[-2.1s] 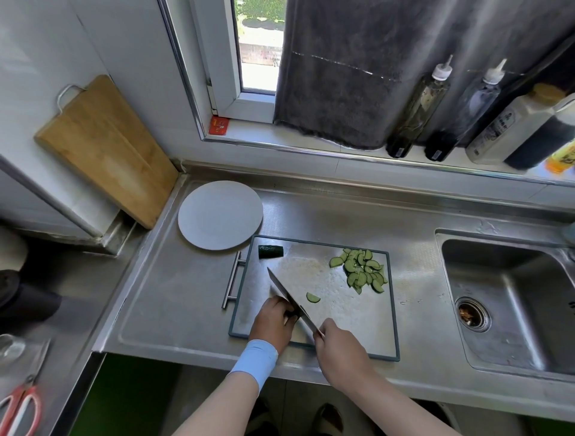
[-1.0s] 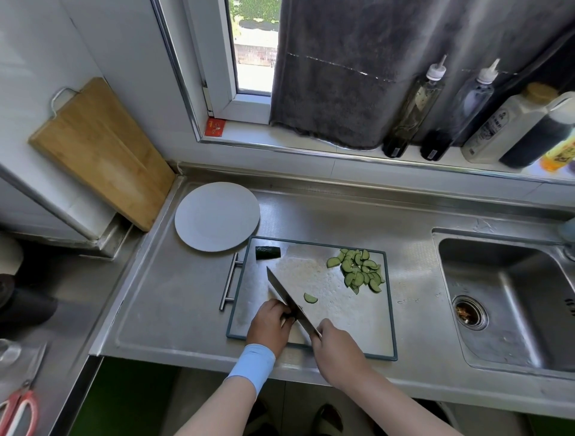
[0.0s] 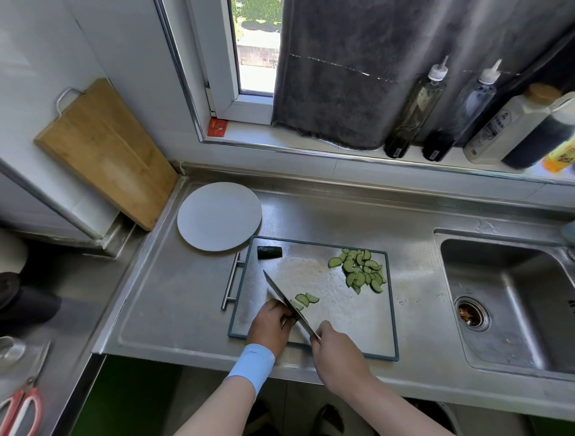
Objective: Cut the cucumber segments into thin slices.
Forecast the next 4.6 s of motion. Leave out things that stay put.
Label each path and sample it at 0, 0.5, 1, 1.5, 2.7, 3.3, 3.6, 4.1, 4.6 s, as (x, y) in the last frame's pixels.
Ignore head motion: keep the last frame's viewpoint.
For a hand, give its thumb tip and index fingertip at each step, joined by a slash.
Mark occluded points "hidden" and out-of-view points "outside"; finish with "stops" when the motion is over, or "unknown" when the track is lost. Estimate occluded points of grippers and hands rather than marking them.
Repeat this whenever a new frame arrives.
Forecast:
steel kitchen knife: (296, 311) (291, 303) (299, 313) (292, 306) (291, 304) (296, 312) (295, 312) (290, 306) (308, 293)
right hand: (314, 333)/(316, 340) (308, 325)/(311, 332) (316, 337)/(318, 344) (309, 330)/(312, 336) (306, 325)/(311, 334) (313, 334)/(315, 341) (312, 334)/(316, 341) (305, 328)/(309, 335) (320, 310)/(325, 318)

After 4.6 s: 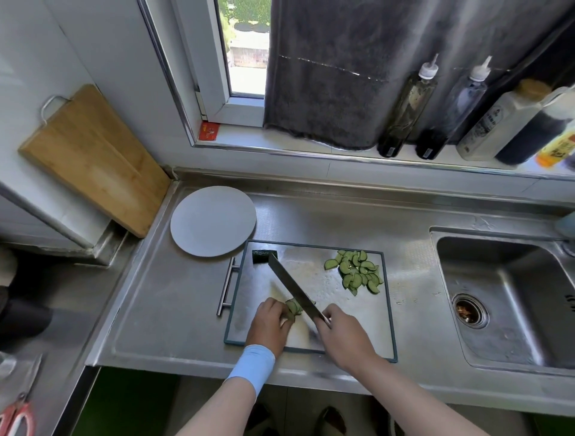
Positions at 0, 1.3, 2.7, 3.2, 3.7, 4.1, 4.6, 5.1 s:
steel kitchen knife: (304, 298) (344, 314) (311, 310) (334, 289) (313, 286) (312, 283) (307, 294) (301, 301)
dark green cucumber segment: (263, 256) (263, 256) (263, 256) (269, 257) (269, 260) (274, 269) (290, 304) (294, 306)
small bunch of cucumber slices: (296, 306) (351, 295) (321, 293) (337, 276) (330, 277) stops
left hand: (289, 319)/(288, 314) (342, 294)/(353, 288) (260, 301)/(269, 291) (262, 269)/(263, 247) (263, 279)/(270, 275) (265, 268)/(273, 260) (291, 307)/(290, 298) (295, 308)/(298, 302)
right hand: (316, 315)/(321, 323) (358, 318)/(354, 302) (329, 323)/(326, 322) (349, 306)/(348, 304) (326, 303)/(326, 299) (326, 303)/(322, 301) (327, 315)/(322, 317) (325, 321)/(318, 315)

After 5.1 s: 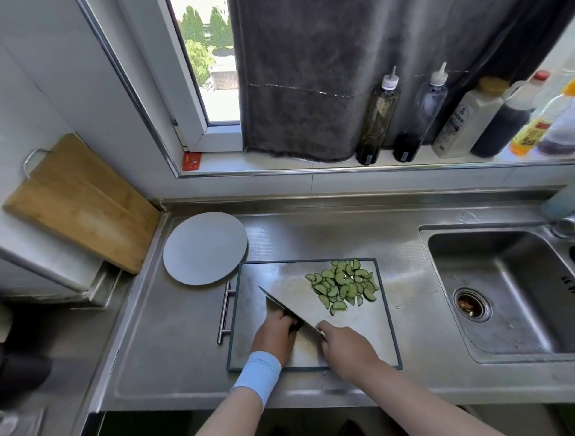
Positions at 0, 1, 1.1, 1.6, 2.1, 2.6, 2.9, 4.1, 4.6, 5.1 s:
right hand: (324, 335)/(317, 330) (330, 341)/(320, 336) (329, 342)/(320, 336) (314, 335)/(308, 327) (325, 345)/(315, 333) (321, 340)/(316, 331) (314, 336)/(309, 328) (317, 338)/(311, 333) (324, 346)/(319, 342) (312, 336)/(310, 336)

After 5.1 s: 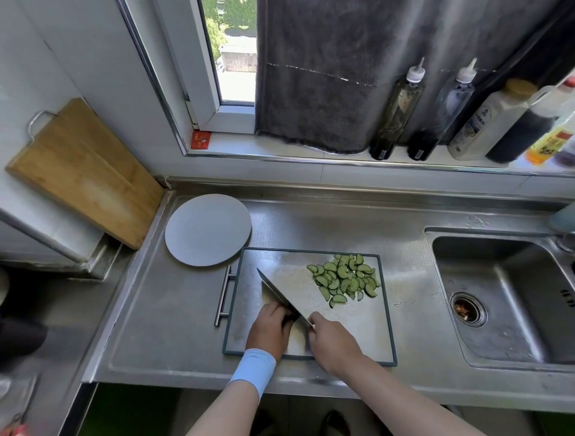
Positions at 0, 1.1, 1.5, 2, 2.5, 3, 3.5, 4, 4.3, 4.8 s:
steel kitchen knife: (291, 304) (290, 307) (295, 315) (295, 314) (294, 311) (297, 318) (290, 310) (296, 320) (290, 312) (290, 313)
right hand: (312, 326)/(309, 326) (313, 332)/(309, 331) (316, 336)/(312, 335) (317, 337)/(315, 341) (314, 333)/(311, 338) (318, 340)/(317, 344) (311, 333)/(309, 336) (317, 343)/(316, 347) (311, 337)/(311, 342) (312, 336)/(311, 343)

